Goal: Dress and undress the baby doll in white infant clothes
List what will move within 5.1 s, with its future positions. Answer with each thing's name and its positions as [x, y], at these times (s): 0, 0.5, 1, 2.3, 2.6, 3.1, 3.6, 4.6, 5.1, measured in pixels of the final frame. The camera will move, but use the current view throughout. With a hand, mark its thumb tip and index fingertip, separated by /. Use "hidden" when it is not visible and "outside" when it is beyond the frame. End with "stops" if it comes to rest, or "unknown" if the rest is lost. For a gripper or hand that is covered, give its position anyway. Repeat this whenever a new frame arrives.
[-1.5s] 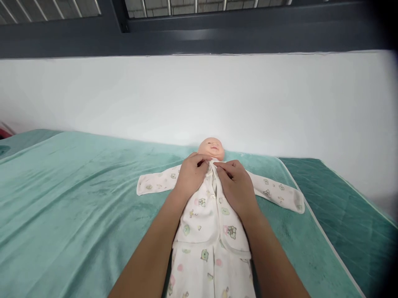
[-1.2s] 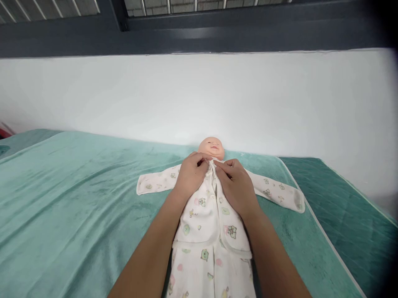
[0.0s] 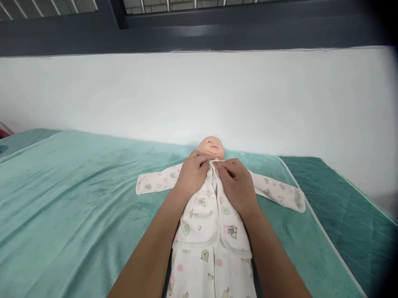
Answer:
left hand: [206, 161]/[218, 159] [203, 161]/[213, 162] [206, 176]/[212, 179] [211, 175]/[212, 180] [211, 176]/[214, 179] [215, 177]/[217, 174] [213, 181]/[217, 179] [213, 202]/[210, 205] [215, 203]/[209, 206]
right hand: [221, 165]/[214, 169] [215, 171]/[209, 163] [214, 184]/[217, 181] [219, 177]/[217, 175] [215, 182]/[216, 176] [214, 187]/[215, 181] [216, 193]/[215, 178] [219, 211]/[221, 215] [224, 208]/[230, 217]

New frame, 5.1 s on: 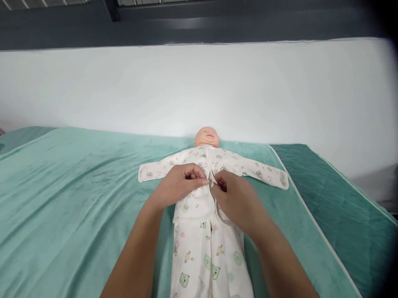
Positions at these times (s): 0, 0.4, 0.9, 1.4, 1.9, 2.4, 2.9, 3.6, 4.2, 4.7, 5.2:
left hand: [209, 180]/[204, 183] [214, 183]/[211, 186] [212, 180]/[210, 183] [209, 177]/[210, 178] [213, 181]/[210, 181] [209, 178]/[210, 178] [206, 186]/[208, 185] [183, 159]/[183, 157] [176, 160]/[179, 157] [162, 180]/[163, 162] [139, 183]/[143, 168]
right hand: [217, 185]/[222, 192] [219, 176]/[226, 189] [214, 177]/[216, 192] [214, 172]/[216, 186] [214, 174]/[214, 185] [212, 177]/[213, 182] [212, 179]/[212, 184] [213, 179]/[209, 182] [183, 215]/[189, 230] [237, 171]/[241, 156] [264, 184]/[274, 172]

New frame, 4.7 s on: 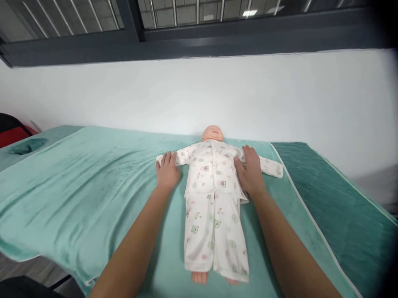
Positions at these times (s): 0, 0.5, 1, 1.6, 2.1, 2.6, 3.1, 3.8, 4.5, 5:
white printed baby pants: [215, 233] [215, 233] [215, 233] [215, 233] [215, 233] [215, 233] [215, 233] [215, 233] [213, 226] [214, 229]
left hand: [174, 167]/[175, 153] [156, 169]/[159, 158] [156, 168]/[158, 159] [157, 166]/[158, 159] [158, 165]/[159, 159] [157, 165]/[157, 157] [157, 168]/[155, 157] [160, 181]/[157, 172] [161, 179]/[160, 173] [161, 179]/[161, 173]
right hand: [237, 159]/[241, 148] [261, 173]/[271, 164] [270, 173]/[272, 163] [275, 167]/[277, 161] [280, 162]/[279, 152] [271, 162]/[271, 153] [259, 189]/[257, 178] [215, 276]/[208, 277] [203, 279]/[197, 285] outside/[202, 296]

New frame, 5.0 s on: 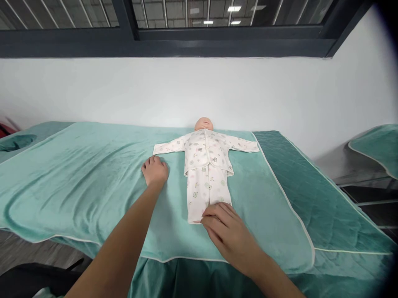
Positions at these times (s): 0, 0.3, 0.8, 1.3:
right hand: [210, 225]/[202, 225] [223, 220]/[220, 212] [231, 223]/[227, 222] [243, 208]/[241, 202]

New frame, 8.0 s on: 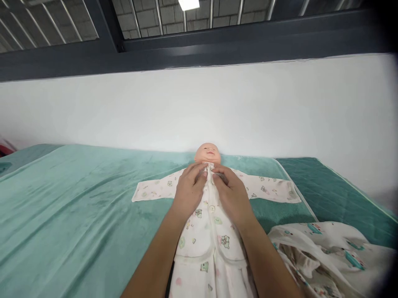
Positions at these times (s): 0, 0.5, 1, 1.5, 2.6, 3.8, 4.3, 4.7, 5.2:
left hand: [204, 173]/[212, 164] [206, 189]/[211, 180] [207, 189]/[213, 180] [207, 190]/[214, 179] [208, 191]/[216, 180] [208, 192]/[215, 181] [207, 191]/[217, 183] [208, 194]/[214, 190] [213, 212]/[214, 215]
right hand: [217, 176]/[212, 171] [220, 193]/[216, 185] [220, 192]/[212, 186] [219, 193]/[213, 187] [219, 186]/[219, 186] [218, 187]/[212, 186] [220, 186]/[220, 184] [227, 189]/[224, 188] [218, 208]/[216, 210]

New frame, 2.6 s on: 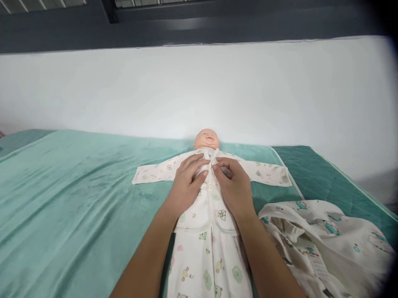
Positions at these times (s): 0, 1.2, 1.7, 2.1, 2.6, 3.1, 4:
left hand: [206, 171]/[213, 162] [206, 172]/[213, 163] [205, 172]/[214, 164] [206, 173]/[211, 171] [211, 189]/[212, 192] [207, 189]/[211, 193] [212, 192]/[210, 189]
right hand: [217, 167]/[217, 167] [216, 168]/[210, 167] [218, 167]/[217, 165] [224, 170]/[221, 169] [215, 186]/[213, 188] [213, 187]/[213, 189] [215, 184]/[215, 192]

